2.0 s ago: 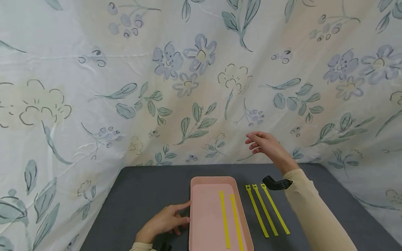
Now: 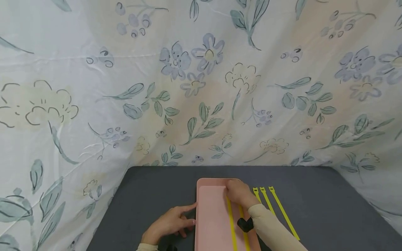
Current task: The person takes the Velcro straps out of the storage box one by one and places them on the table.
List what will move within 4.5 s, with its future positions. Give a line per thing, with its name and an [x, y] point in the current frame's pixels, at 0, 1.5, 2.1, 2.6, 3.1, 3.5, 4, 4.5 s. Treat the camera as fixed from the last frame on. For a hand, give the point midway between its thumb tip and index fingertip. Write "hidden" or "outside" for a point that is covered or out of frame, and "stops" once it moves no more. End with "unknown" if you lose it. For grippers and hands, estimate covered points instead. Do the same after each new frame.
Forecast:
yellow Velcro strap: [232, 221] [233, 215] [227, 213] [225, 209] [221, 200] [220, 202] [220, 199] [220, 197]
yellow Velcro strap: [244, 223] [244, 223] [237, 223] [232, 223] [226, 216] [226, 216] [224, 214] [223, 213]
left hand: [199, 214] [199, 215] [200, 216] [199, 216] [203, 214] [220, 242] stops
right hand: [229, 191] [223, 187] [225, 182] [226, 179] [225, 172] [224, 174] [223, 171] [223, 169]

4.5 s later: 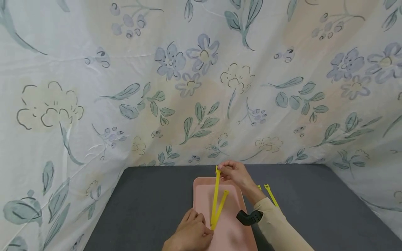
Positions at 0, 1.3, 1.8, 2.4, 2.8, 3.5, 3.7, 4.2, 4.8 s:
yellow Velcro strap: [216, 195] [231, 185] [247, 174] [280, 174] [302, 181] [303, 201] [298, 203] [290, 206] [288, 207]
left hand: [215, 237] [195, 212] [197, 214] stops
right hand: [219, 168] [233, 152] [247, 145] [280, 143] [295, 150] [291, 173] [287, 177] [281, 180] [279, 182]

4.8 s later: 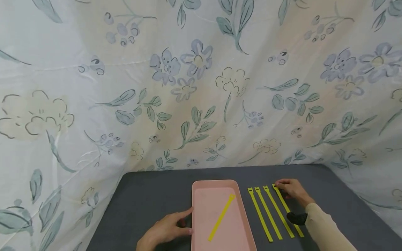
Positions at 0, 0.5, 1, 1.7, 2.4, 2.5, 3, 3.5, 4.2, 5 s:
yellow Velcro strap: [222, 218] [222, 218] [222, 218] [222, 218] [222, 219] [224, 220] [227, 222] [226, 216] [232, 205] [235, 184]
right hand: [278, 184] [277, 186] [271, 168] [234, 194] [233, 202] [234, 202] [235, 202] [232, 198] [225, 185] [234, 161]

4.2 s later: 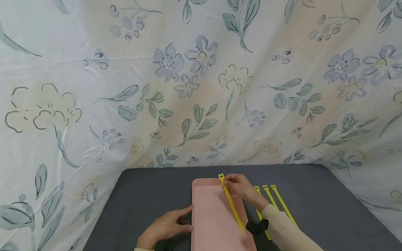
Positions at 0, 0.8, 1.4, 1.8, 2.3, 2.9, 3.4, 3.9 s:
yellow Velcro strap: [232, 203] [236, 183] [261, 164] [285, 167] [301, 180] [304, 200] [297, 209] [295, 208]
right hand: [225, 183] [235, 160] [265, 142] [287, 148] [297, 159] [296, 182] [290, 190] [288, 191]

